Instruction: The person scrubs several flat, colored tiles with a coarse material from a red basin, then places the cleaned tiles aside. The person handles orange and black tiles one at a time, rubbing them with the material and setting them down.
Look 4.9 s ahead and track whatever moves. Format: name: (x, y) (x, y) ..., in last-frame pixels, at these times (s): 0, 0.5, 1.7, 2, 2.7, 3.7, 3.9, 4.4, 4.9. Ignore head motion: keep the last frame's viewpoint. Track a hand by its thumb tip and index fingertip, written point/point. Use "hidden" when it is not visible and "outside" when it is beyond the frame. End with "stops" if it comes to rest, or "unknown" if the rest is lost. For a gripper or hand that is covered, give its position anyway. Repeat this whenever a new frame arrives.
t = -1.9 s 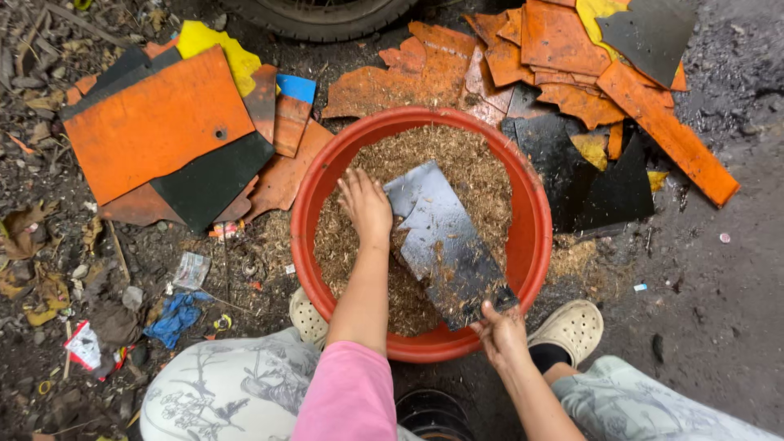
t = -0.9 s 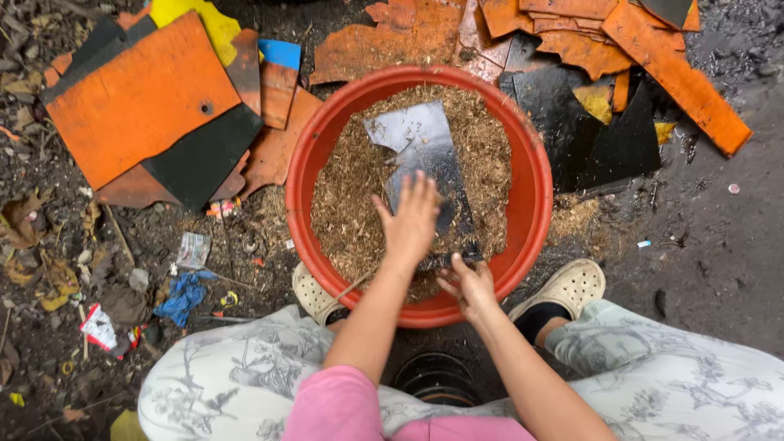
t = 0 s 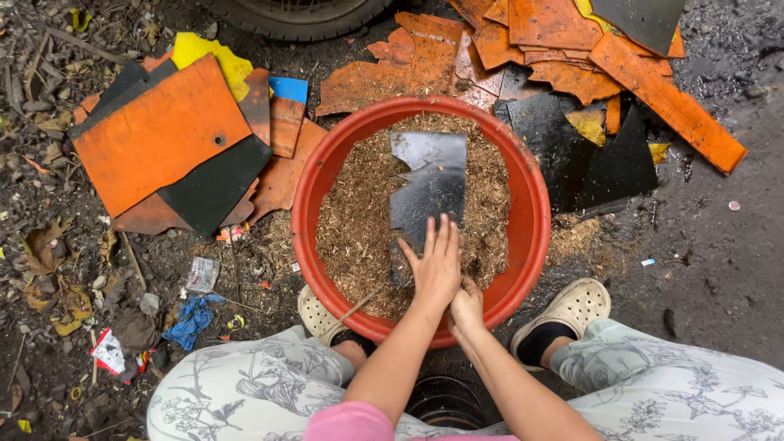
black tile with jagged, notched edge: (429, 202) (428, 198) (423, 224) (425, 216) (450, 223) (454, 222) (449, 223) (445, 225) (453, 231)
left hand: (445, 247)/(445, 212) (423, 225)/(431, 199) (423, 185)/(426, 158) (448, 228)/(458, 201) (392, 170)/(390, 152) (381, 193)/(363, 176) (429, 210)/(401, 192) (447, 201)/(424, 176) (435, 189)/(420, 163)
right hand: (448, 277)/(447, 272) (478, 166)/(492, 152) (469, 265)/(470, 255) (475, 263)/(479, 250) (486, 256)/(493, 245) (506, 252)/(511, 243) (502, 257)/(508, 246) (500, 262)/(505, 251) (499, 263)/(505, 252)

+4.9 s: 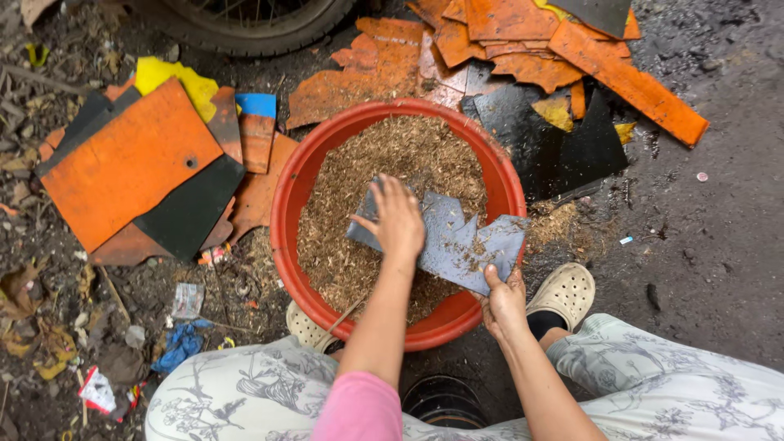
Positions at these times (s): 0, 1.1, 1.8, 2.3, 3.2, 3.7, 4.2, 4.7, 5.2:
black tile with jagged, notched edge: (441, 235) (415, 229) (411, 237) (421, 238) (480, 219) (480, 221) (466, 226) (440, 227) (443, 228)
coarse brown sawdust: (390, 214) (390, 214) (390, 214) (390, 214) (390, 214) (390, 231) (406, 203) (413, 231) (384, 221)
left hand: (419, 195)/(402, 169) (453, 237)/(440, 205) (485, 221)/(489, 185) (493, 227)/(493, 186) (334, 221)/(338, 205) (348, 209)/(362, 200) (426, 220)/(419, 200) (415, 216)/(385, 205) (447, 233)/(427, 202)
right hand: (490, 266)/(495, 253) (461, 279)/(477, 251) (453, 291)/(467, 249) (455, 294)/(469, 248) (508, 286)/(528, 251) (510, 287)/(527, 252) (491, 287)/(508, 253) (478, 272)/(479, 264) (478, 275)/(477, 264)

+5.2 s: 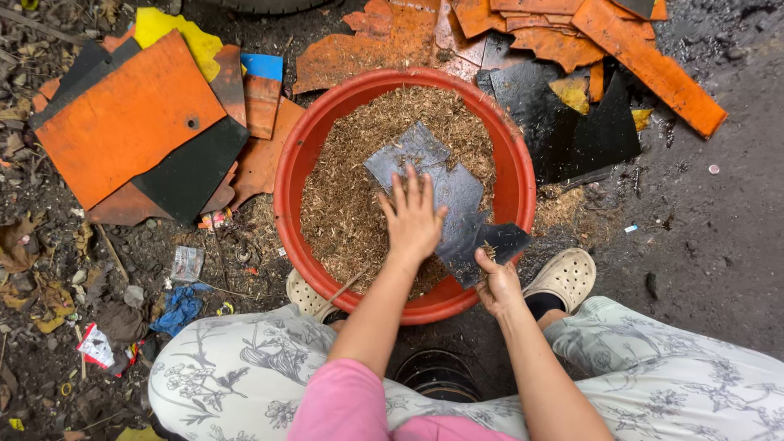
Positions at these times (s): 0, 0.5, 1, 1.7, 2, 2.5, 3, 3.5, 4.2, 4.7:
black tile with jagged, notched edge: (443, 206) (444, 205) (444, 203) (486, 158) (470, 177) (454, 198) (452, 196) (448, 204) (446, 185) (455, 196)
left hand: (447, 209)/(427, 178) (451, 191)/(419, 160) (440, 166)/(416, 138) (353, 204)/(334, 168) (386, 256)/(368, 209) (371, 202)/(348, 168) (449, 198)/(441, 171) (463, 217)/(454, 190) (458, 191)/(449, 165) (459, 177)/(455, 151)
right hand: (478, 253)/(477, 242) (478, 253)/(483, 240) (478, 247)/(484, 237) (517, 220)/(526, 207) (504, 222)/(515, 208) (492, 237)/(497, 227) (480, 245)/(485, 235) (476, 250)/(477, 242) (474, 240)/(480, 226) (473, 253)/(486, 229)

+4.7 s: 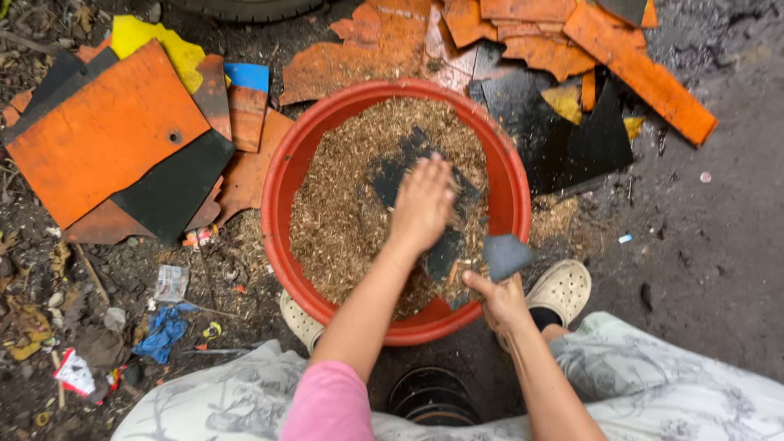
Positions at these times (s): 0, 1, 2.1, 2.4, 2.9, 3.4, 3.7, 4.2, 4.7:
black tile with jagged, notched edge: (446, 211) (427, 189) (441, 191) (441, 195) (439, 162) (436, 145) (428, 149) (440, 116) (431, 118)
left hand: (451, 191)/(446, 163) (422, 178)/(412, 146) (447, 231)/(427, 201) (395, 146)/(376, 123) (428, 170)/(403, 142) (449, 204)/(433, 167) (439, 205)/(424, 171) (451, 194)/(429, 156) (386, 215)/(372, 192)
right hand: (466, 270)/(479, 245) (447, 270)/(453, 257) (468, 245)/(468, 236) (478, 257)/(480, 242) (483, 244)/(486, 232) (479, 239)/(472, 234) (483, 234)/(467, 226) (488, 206)/(470, 198) (463, 197)/(463, 187)

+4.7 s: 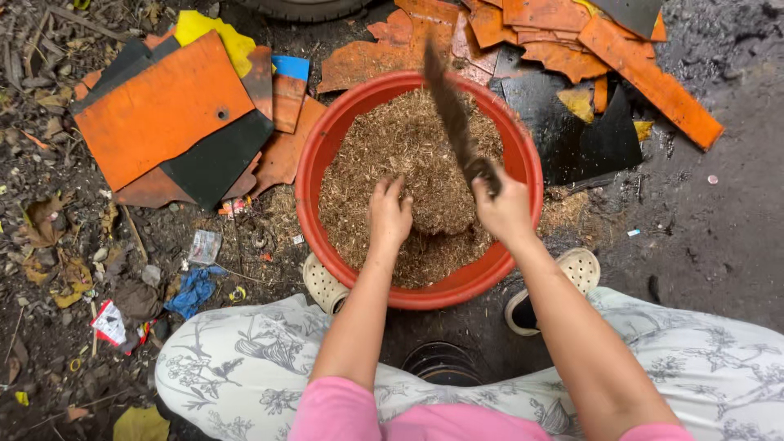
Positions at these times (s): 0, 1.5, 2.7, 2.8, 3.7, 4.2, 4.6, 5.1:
black tile with jagged, notched edge: (456, 120) (246, 105) stops
glossy black L-shaped tile: (568, 132) (568, 132) (568, 132) (568, 132) (568, 132) (589, 155) (582, 152) (583, 152)
left hand: (410, 195)/(399, 175) (363, 200)/(345, 193) (335, 208)/(312, 174) (397, 204)/(383, 172) (474, 234)/(463, 194) (469, 232)/(459, 194) (463, 232)/(450, 196) (468, 230)/(457, 193)
right hand: (483, 176)/(484, 169) (444, 179)/(452, 165) (540, 227)/(542, 223) (545, 226)/(548, 226) (559, 207)/(570, 218) (580, 193)/(575, 197) (581, 212)/(577, 210) (574, 200)/(572, 204)

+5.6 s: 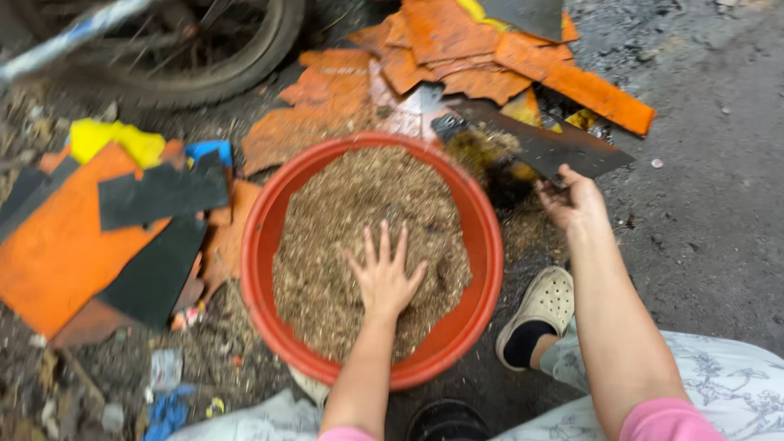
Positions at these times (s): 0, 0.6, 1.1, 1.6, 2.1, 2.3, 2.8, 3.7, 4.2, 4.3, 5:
glossy black L-shaped tile: (545, 147) (396, 228) (397, 233) (389, 225) (389, 225) (389, 225) (389, 225) (397, 217) (396, 219) (396, 219) (397, 225)
coarse brown sawdust: (370, 251) (370, 251) (370, 251) (370, 251) (375, 312) (367, 311) (353, 296) (373, 259) (367, 265) (374, 261) (366, 270)
left hand: (423, 268)/(402, 231) (316, 295)/(308, 288) (264, 275)/(262, 271) (316, 292)/(304, 283) (354, 301)/(341, 299) (339, 310)/(329, 309) (309, 306)/(297, 288) (418, 305)/(355, 251) (412, 303)/(359, 247) (411, 302)/(360, 247) (411, 312)/(359, 252)
right hand: (563, 170)/(559, 174) (435, 271)/(433, 266) (432, 298)/(433, 298) (445, 309)/(445, 292) (396, 329)/(402, 315) (384, 323)/(388, 315) (368, 314)/(370, 275) (382, 260)/(368, 237) (395, 250)/(385, 235) (406, 229)/(398, 215) (396, 257)/(384, 244)

